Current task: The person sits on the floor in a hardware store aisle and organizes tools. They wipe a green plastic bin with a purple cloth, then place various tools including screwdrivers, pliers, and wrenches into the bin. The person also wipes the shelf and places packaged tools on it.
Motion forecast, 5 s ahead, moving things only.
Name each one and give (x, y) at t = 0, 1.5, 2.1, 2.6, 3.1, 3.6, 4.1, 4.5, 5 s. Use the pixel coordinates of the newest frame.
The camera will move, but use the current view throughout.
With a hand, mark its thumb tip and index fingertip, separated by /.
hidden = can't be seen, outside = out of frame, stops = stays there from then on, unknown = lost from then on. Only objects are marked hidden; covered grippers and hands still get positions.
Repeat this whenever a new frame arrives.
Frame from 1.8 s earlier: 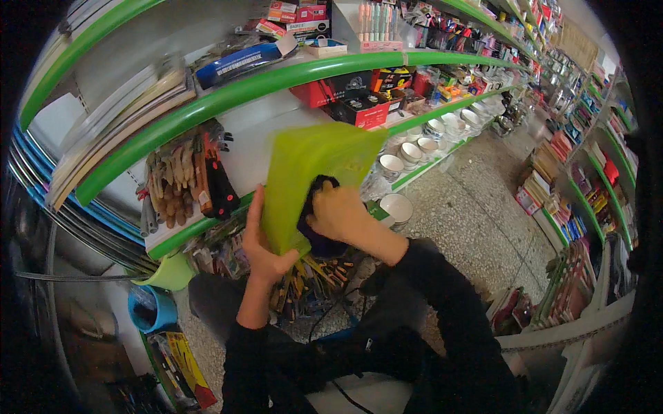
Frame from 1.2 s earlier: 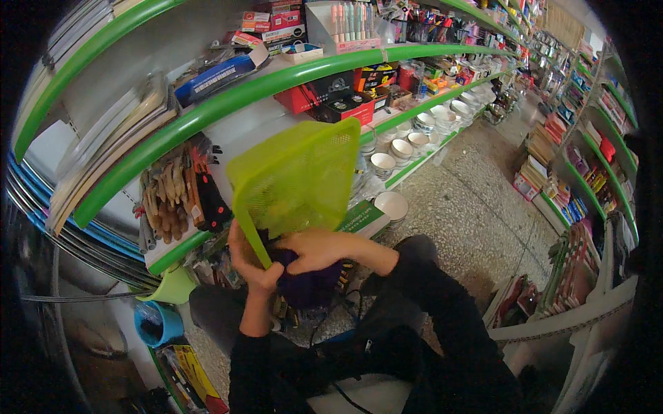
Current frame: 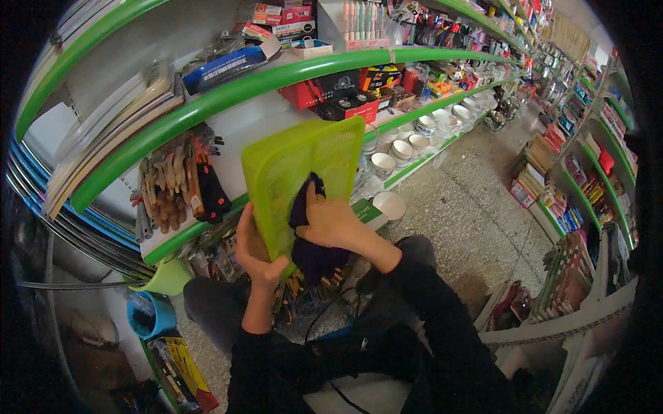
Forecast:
green plastic bin: (302, 181) (308, 203) (308, 206) (301, 199) (313, 200) (307, 214) (253, 232) (283, 238) (368, 212)
purple cloth: (314, 236) (307, 216) (299, 197) (290, 235) (291, 240) (313, 254) (289, 160) (263, 158) (263, 158)
left hand: (287, 252)/(248, 204) (287, 249)/(258, 205) (291, 257)/(272, 223) (281, 256)/(267, 221) (290, 246)/(266, 202) (296, 265)/(276, 226) (266, 278)/(242, 251) (268, 275)/(249, 253) (333, 221)/(325, 205)
right hand: (303, 228)/(313, 199) (310, 197)/(323, 170) (304, 163)/(303, 155) (285, 227)/(279, 212) (288, 249)/(285, 217) (298, 256)/(307, 228) (300, 138)/(292, 140) (306, 176)/(306, 171) (387, 226)/(382, 226)

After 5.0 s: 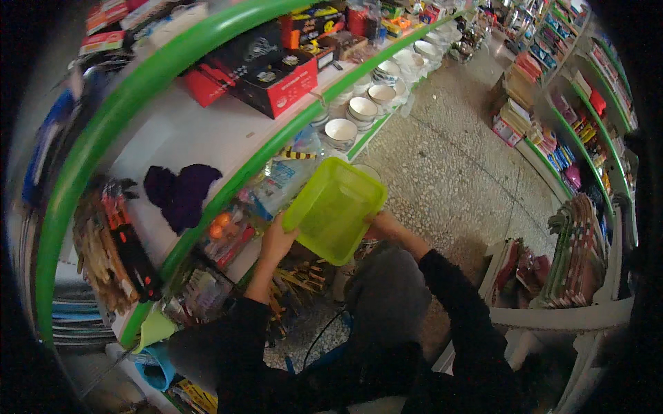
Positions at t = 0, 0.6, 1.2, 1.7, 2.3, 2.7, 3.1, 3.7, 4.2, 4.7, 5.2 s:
bunch of green-handled screwdrivers: hidden (381, 253) (385, 243) (391, 258) (426, 215) (411, 168) (311, 241) (288, 265) (274, 275) (282, 277) (283, 274)
left hand: (294, 229)/(280, 210) (323, 236)/(321, 222) (383, 262)/(381, 259) (384, 259)/(381, 255) (371, 215)/(367, 203) (379, 162)/(382, 160) (313, 250)/(321, 258) (307, 280)/(305, 267) (286, 279)/(291, 276) (290, 281)/(296, 281) (289, 273)/(301, 272)
right hand: (362, 218)/(356, 215) (391, 257)/(392, 266) (376, 249)/(385, 261) (389, 258)/(388, 261) (430, 208)/(425, 211) (411, 149)/(401, 153) (306, 224)/(308, 232) (290, 263)/(302, 261) (312, 252)/(321, 240) (332, 218)/(330, 211) (320, 204)/(321, 199)

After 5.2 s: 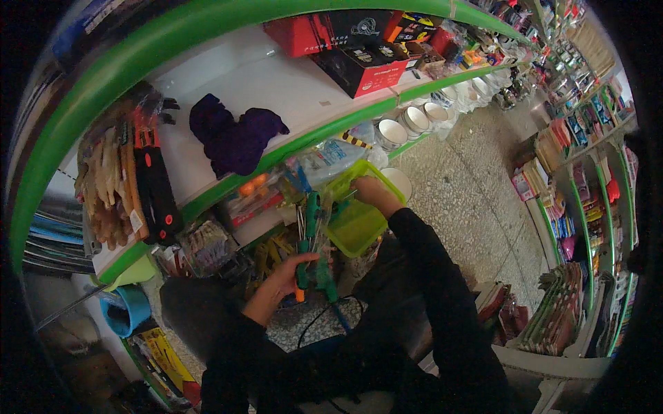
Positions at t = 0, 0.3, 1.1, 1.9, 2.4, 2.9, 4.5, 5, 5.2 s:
bunch of green-handled screwdrivers: (313, 250) (317, 250) (331, 245) (331, 247) (334, 248) (342, 238) (307, 253) stops
left hand: (319, 251)/(325, 254) (325, 256)/(330, 256) (340, 260)/(337, 256) (320, 240)/(328, 248) (315, 232)/(332, 241) (326, 223)/(343, 231) (316, 233)/(317, 240) (324, 235)/(324, 244) (322, 237)/(320, 245)
right hand: (352, 193)/(354, 189) (331, 207)/(333, 216) (336, 205)/(343, 194) (329, 203)/(331, 198) (337, 198)/(336, 199) (356, 186)/(351, 190) (367, 197)/(367, 184) (370, 190)/(371, 188) (373, 189)/(373, 187)

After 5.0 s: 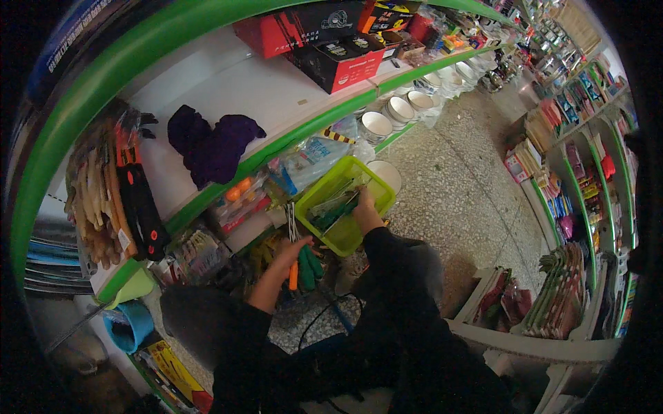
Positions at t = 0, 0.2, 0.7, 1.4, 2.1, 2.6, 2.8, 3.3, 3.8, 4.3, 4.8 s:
bunch of green-handled screwdrivers: (302, 257) (299, 258) (298, 257) (306, 254) (341, 225) (330, 211) (339, 213) (338, 210) (331, 210) (334, 209) (337, 208)
left hand: (310, 236)/(311, 245) (308, 239)/(308, 246) (304, 236)/(308, 244) (310, 233)/(317, 241) (350, 206)/(347, 209) (321, 191)/(314, 207) (345, 192)/(330, 200) (337, 238)/(324, 210) (329, 239)/(323, 217) (332, 239)/(325, 213) (338, 232)/(328, 208)
right hand: (354, 185)/(355, 182) (357, 184)/(356, 182) (348, 179)/(348, 183) (346, 187)/(345, 190) (344, 175)/(337, 185) (350, 180)/(345, 186) (354, 185)/(350, 188) (347, 203)/(351, 202) (338, 204)/(341, 207) (343, 222)/(343, 217) (345, 226)/(344, 222)

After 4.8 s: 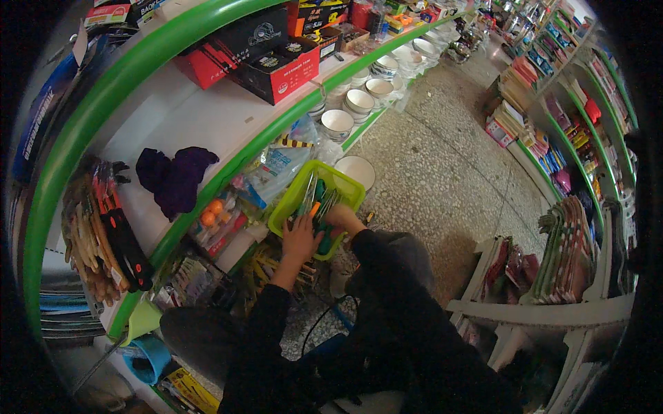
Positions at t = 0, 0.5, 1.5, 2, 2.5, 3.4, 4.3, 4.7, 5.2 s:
bunch of green-handled screwdrivers: (318, 211) (320, 225) stops
bunch of yellow, black and orange screwdrivers: hidden (364, 224) (356, 236) (395, 223) (350, 172) (312, 196) (307, 202) (317, 195) (317, 195)
left hand: (322, 234)/(309, 213) (346, 239)/(338, 218) (363, 243)/(361, 243) (387, 248)/(377, 218) (351, 200)/(337, 188) (305, 226)/(306, 207) (303, 229)/(298, 213) (384, 238)/(383, 234) (356, 263)/(349, 256)
right hand: (330, 227)/(330, 224) (376, 158)/(375, 165) (348, 230)/(352, 241) (395, 222)/(392, 222) (346, 168)/(340, 167) (313, 206)/(316, 213) (307, 201)/(318, 199) (410, 212)/(411, 221) (369, 257)/(370, 266)

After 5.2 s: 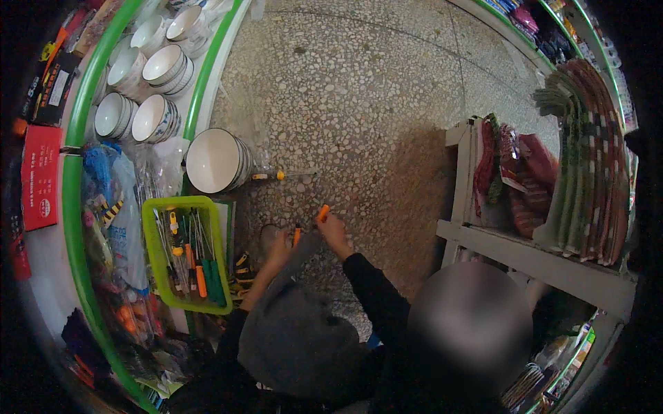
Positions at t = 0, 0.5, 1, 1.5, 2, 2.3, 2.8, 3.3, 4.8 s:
orange-handled screwdriver: (322, 215) (275, 223) (278, 215) (176, 269) (170, 256) (177, 232) (196, 224) (197, 225) (204, 225)
yellow and black screwdriver: (279, 176) (279, 176) (279, 177) (306, 202) (188, 169) (223, 207) (217, 230) (206, 250) (206, 250)
left hand: (299, 238)/(288, 229) (279, 230)/(276, 231) (285, 223)/(277, 214) (191, 277)/(184, 262) (185, 266)/(176, 254) (193, 241)/(185, 233) (195, 239)/(180, 231) (218, 244)/(188, 227) (193, 283)/(194, 282)
right hand: (312, 218)/(321, 224) (294, 219)/(305, 223) (285, 185)/(292, 186) (314, 217)/(318, 214) (192, 214)/(201, 216) (223, 242)/(223, 238) (217, 257)/(229, 242) (218, 222)/(227, 208) (234, 241)/(231, 232)

